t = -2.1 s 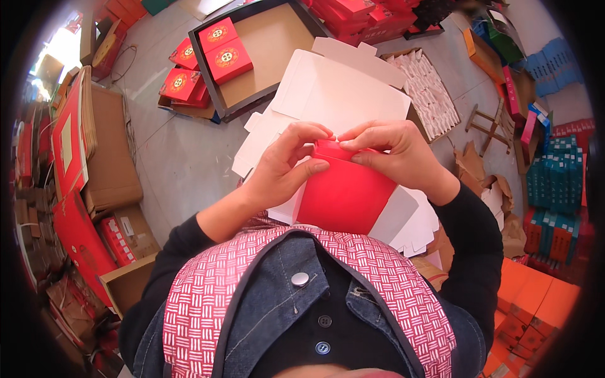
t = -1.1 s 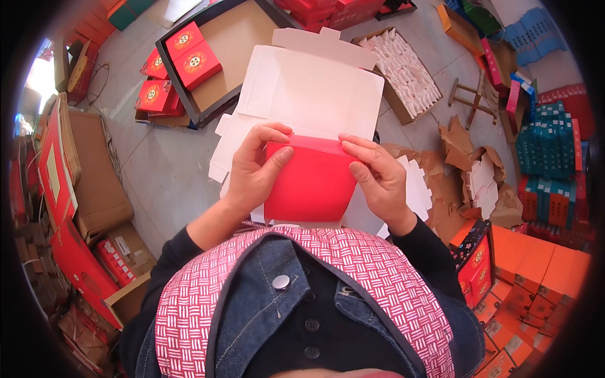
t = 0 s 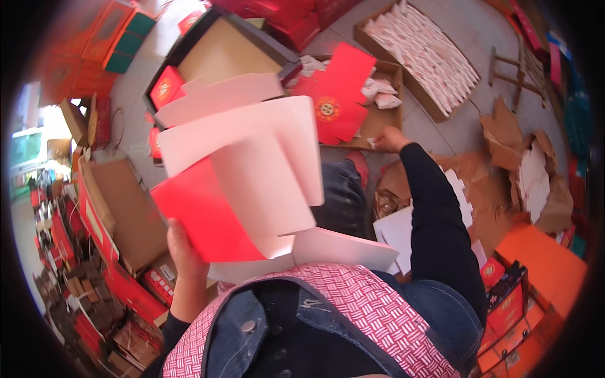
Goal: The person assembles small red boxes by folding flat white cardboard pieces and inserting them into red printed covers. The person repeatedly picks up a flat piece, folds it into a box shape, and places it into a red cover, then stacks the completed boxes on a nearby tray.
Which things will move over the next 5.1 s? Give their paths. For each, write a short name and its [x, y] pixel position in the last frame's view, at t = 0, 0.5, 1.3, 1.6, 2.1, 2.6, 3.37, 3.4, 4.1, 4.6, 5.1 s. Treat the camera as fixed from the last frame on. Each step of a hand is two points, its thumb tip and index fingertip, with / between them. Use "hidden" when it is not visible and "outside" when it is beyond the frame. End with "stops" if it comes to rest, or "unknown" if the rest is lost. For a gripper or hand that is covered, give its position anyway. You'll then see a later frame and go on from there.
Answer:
small square red box: [208, 213] [225, 198] [264, 287] [273, 284] [266, 287] [254, 288] [255, 290] [255, 290] [265, 283] [264, 290] [261, 287]
white packet: [375, 143] [400, 145] hidden hidden hidden hidden hidden hidden hidden hidden hidden
left hand: [170, 223]/[189, 201] [181, 210]/[208, 191] [215, 271]/[205, 237] [234, 263]/[242, 250] [234, 266]/[243, 258] [237, 275]/[214, 253] [247, 281]/[229, 274] [246, 280]/[229, 274] [243, 269]/[230, 260] [250, 278]/[234, 265] [233, 279]/[231, 231]
right hand: [376, 146]/[376, 143] [453, 97]/[441, 94] [286, 284]/[300, 249] [313, 276]/[306, 244] [277, 239]/[284, 244] [264, 263]/[239, 252] [269, 265]/[244, 264] [268, 265]/[243, 264] [300, 255]/[296, 241] [302, 277]/[302, 270] [302, 273]/[297, 266]

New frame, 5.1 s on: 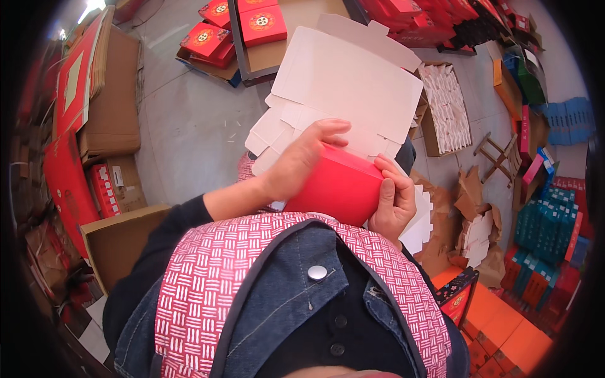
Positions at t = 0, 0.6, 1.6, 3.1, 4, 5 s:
small square red box: [336, 186] [359, 128] [232, 48] [272, 48] [265, 43] [264, 49]
left hand: [334, 158]/[341, 119] [279, 83]/[321, 97] [219, 30]/[215, 28] [272, 30]/[274, 29] [265, 46]/[285, 20] [245, 36]/[235, 35]
right hand: [387, 179]/[382, 173] [371, 152]/[374, 123] unknown

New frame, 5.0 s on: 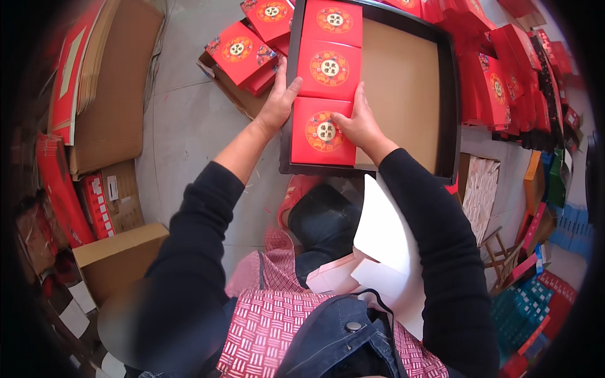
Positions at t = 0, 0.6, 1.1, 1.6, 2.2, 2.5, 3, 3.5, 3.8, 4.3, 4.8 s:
small square red box: [324, 131] [331, 120] stops
red box with floral corners: [492, 89] [490, 86] [489, 83] [404, 67] [388, 49] [382, 44] [388, 47] stops
red box with floral corners: hidden hidden hidden [485, 89] [485, 89] [472, 85] [472, 84] [472, 85] [473, 85] [478, 99] [402, 109]
left hand: [300, 80]/[284, 63] [342, 101]/[345, 71] [343, 98]/[345, 71] [345, 102]/[346, 73] [356, 90]/[360, 60] [376, 88]/[387, 55] [387, 88]/[394, 58] [460, 101]/[452, 93] [460, 105]/[455, 96] [471, 114]/[454, 102] [397, 133]/[377, 106]
right hand: [328, 116]/[363, 83] [489, 94]/[494, 112] [482, 102]/[477, 100] [438, 56]/[435, 58] [439, 63]/[453, 60] [479, 104]/[472, 108] [462, 98]/[486, 95] [482, 109]/[479, 116] [486, 109]/[480, 114] [495, 129]/[490, 124] [439, 153]/[439, 139]

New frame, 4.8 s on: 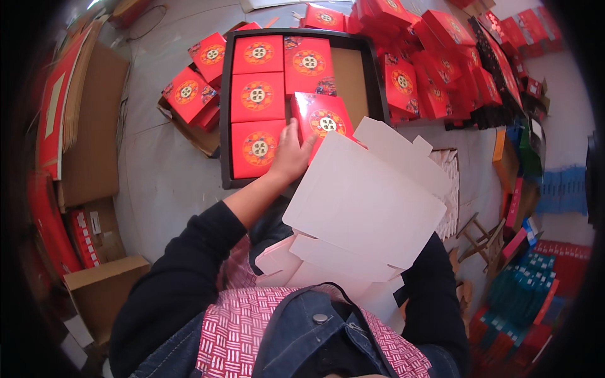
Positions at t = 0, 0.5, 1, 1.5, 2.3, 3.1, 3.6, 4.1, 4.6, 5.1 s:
red box with floral corners: [309, 64] [309, 64] [309, 64] [317, 65] [322, 67] stops
red box with floral corners: [323, 121] [318, 126] [316, 111] stops
red and white folding box blank: hidden hidden hidden hidden [328, 253] [322, 277] [322, 272] [340, 235] [336, 293] [324, 291]
large flat white cardboard blank: [364, 200] [364, 200] [364, 200] [364, 200] [365, 178] [354, 213] stops
left hand: [321, 144]/[303, 123] [312, 172]/[313, 148] [239, 108]/[217, 91] [244, 119]/[227, 93] [283, 153]/[308, 138] [273, 259]/[308, 258] [286, 262]/[308, 262] [310, 245]/[315, 232] [293, 247]/[304, 242] [294, 272]/[303, 267]
right hand: [366, 154]/[367, 141] [339, 150]/[345, 132] [336, 122]/[350, 109] [333, 69]/[346, 56] [431, 233]/[432, 213] [325, 312]/[330, 309] [347, 289]/[349, 283] [399, 296]/[415, 277] [378, 377]/[420, 355] [359, 328]/[361, 321]

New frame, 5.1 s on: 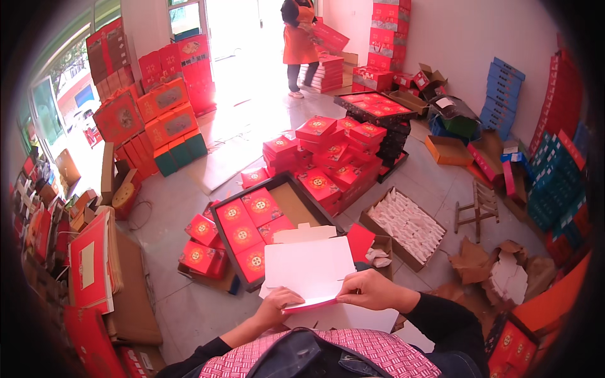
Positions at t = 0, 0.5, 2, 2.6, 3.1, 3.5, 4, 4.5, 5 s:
red and white folding box blank: [312, 299] [316, 292] [321, 308] [319, 304] [315, 305] stops
left hand: [299, 308]/[301, 301] [289, 304]/[305, 284] [320, 309]/[313, 283] [317, 311]/[305, 291] [313, 303]/[317, 295] [313, 305]/[307, 286] [315, 311]/[309, 296] [309, 304]/[309, 293] [306, 301]/[309, 297]
right hand: [341, 300]/[342, 297] [346, 274]/[351, 281] [326, 288]/[317, 275] [329, 288]/[315, 276] [322, 289]/[308, 277] [325, 280]/[312, 270] [325, 288]/[306, 278] [328, 295]/[312, 284] [325, 297]/[310, 287]

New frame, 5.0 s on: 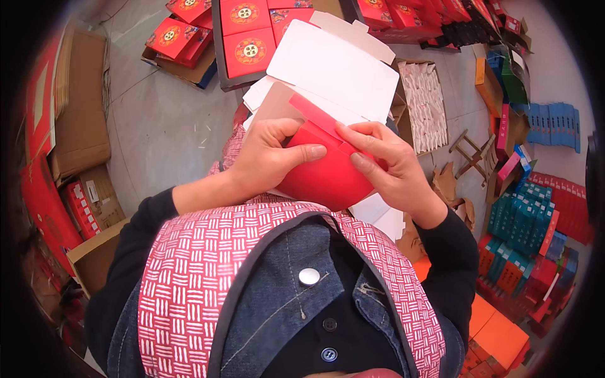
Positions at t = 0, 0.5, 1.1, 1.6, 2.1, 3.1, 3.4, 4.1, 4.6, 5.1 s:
red and white folding box blank: [326, 163] [322, 159] [326, 145] [328, 137] [335, 147] [343, 161] [340, 157] [333, 154] [323, 157] [306, 87]
left hand: [321, 149]/[325, 141] [319, 142]/[323, 137] [318, 114]/[309, 98] [324, 112]/[326, 73] [322, 96]/[334, 97] [328, 116]/[341, 102] [321, 108]/[331, 104] [336, 127]/[338, 114] [325, 112]/[325, 102] [288, 53]/[293, 64]
right hand: [354, 157]/[338, 129] [358, 154]/[340, 133] [372, 140]/[365, 105] [381, 124]/[380, 106] [389, 131]/[387, 115] [364, 127]/[356, 112] [405, 117]/[395, 108] [379, 129]/[371, 122] [364, 136]/[363, 126] [420, 102]/[414, 94]

